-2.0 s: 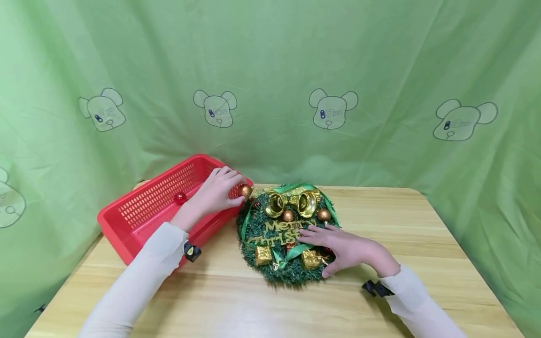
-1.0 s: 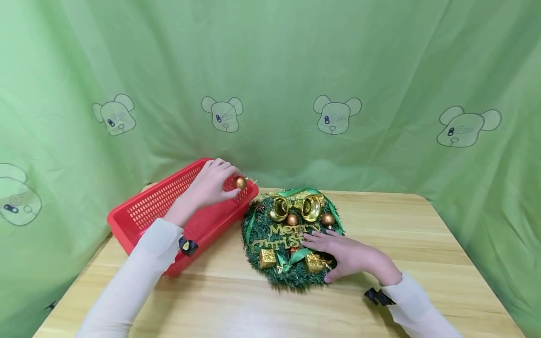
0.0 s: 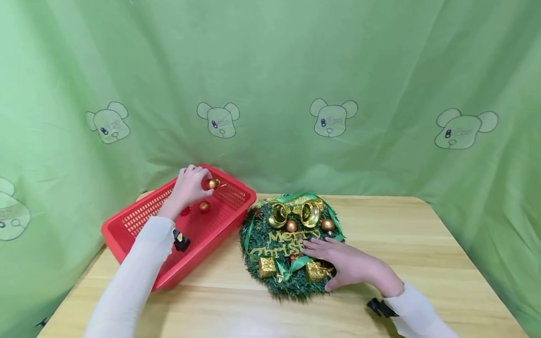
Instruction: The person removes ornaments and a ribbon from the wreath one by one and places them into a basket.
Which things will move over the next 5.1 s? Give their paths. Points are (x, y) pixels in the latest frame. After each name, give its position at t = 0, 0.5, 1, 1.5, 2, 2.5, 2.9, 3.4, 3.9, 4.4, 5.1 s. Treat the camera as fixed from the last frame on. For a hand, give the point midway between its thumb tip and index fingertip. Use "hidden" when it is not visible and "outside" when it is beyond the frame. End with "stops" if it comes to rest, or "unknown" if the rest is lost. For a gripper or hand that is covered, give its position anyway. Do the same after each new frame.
gold ball ornament: (212, 184) (206, 188) (208, 192) (212, 198) stops
left hand: (226, 185) (221, 190) (223, 194) (226, 196) (225, 200) (227, 197) (228, 195) (227, 187) (244, 174) (278, 179) (328, 202)

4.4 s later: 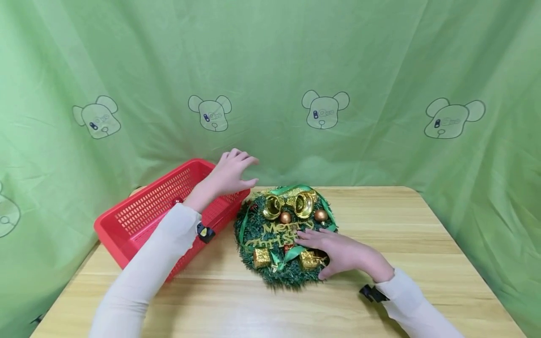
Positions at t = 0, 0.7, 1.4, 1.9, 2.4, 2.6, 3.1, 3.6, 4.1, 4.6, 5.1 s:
gold ball ornament: (320, 216) (320, 216) (320, 216) (320, 216) (322, 215) (321, 215) (319, 212) (315, 205) (305, 198) (284, 191) (254, 181)
left hand: (272, 172) (320, 194) (336, 210) (336, 214) (336, 216) (334, 216) (330, 213) (326, 207) (318, 199) (297, 192) (267, 183)

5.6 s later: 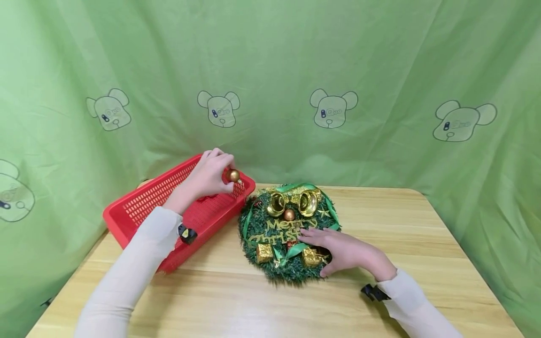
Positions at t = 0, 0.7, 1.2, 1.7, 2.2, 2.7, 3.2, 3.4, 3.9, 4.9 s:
gold ball ornament: (233, 176) (209, 180) (208, 190) (207, 194) (208, 197) stops
left hand: (246, 178) (223, 183) (221, 192) (222, 197) (224, 196) (224, 196) (223, 197) (224, 197) (224, 197) (229, 181)

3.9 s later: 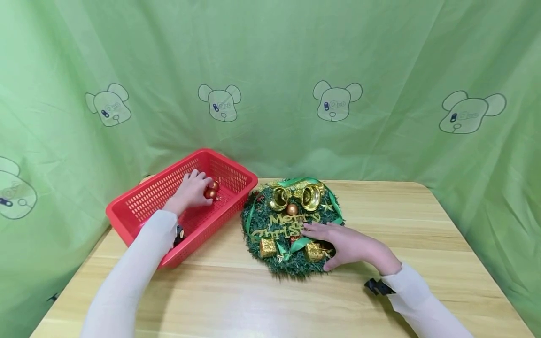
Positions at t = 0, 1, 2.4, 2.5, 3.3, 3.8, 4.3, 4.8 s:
left hand: (226, 193) (231, 177) (299, 186) (302, 188) (310, 206) (308, 209) stops

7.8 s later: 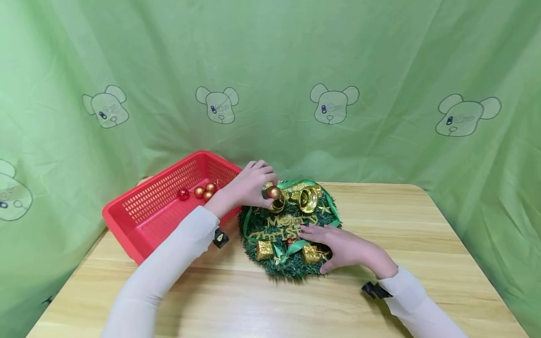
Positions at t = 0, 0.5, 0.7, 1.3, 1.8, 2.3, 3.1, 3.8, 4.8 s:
gold ball ornament: (273, 192) (254, 180) (245, 176) (219, 172) (205, 178) (197, 189) (196, 196) (197, 197) (199, 201)
left hand: (287, 193) (267, 180) (258, 176) (233, 173) (219, 179) (211, 191) (211, 197) stops

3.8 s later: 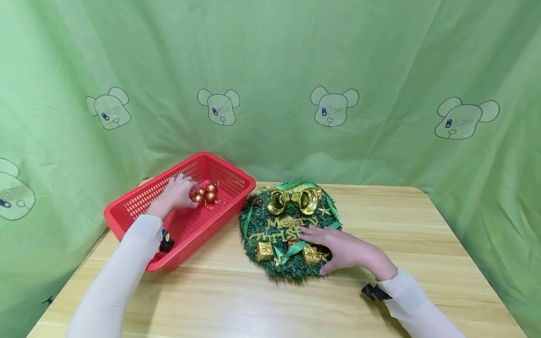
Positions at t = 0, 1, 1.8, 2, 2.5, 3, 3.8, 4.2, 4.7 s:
left hand: (213, 199) (212, 200) (223, 185) (232, 181) (254, 175) (277, 177) (280, 189) (272, 195) (271, 197)

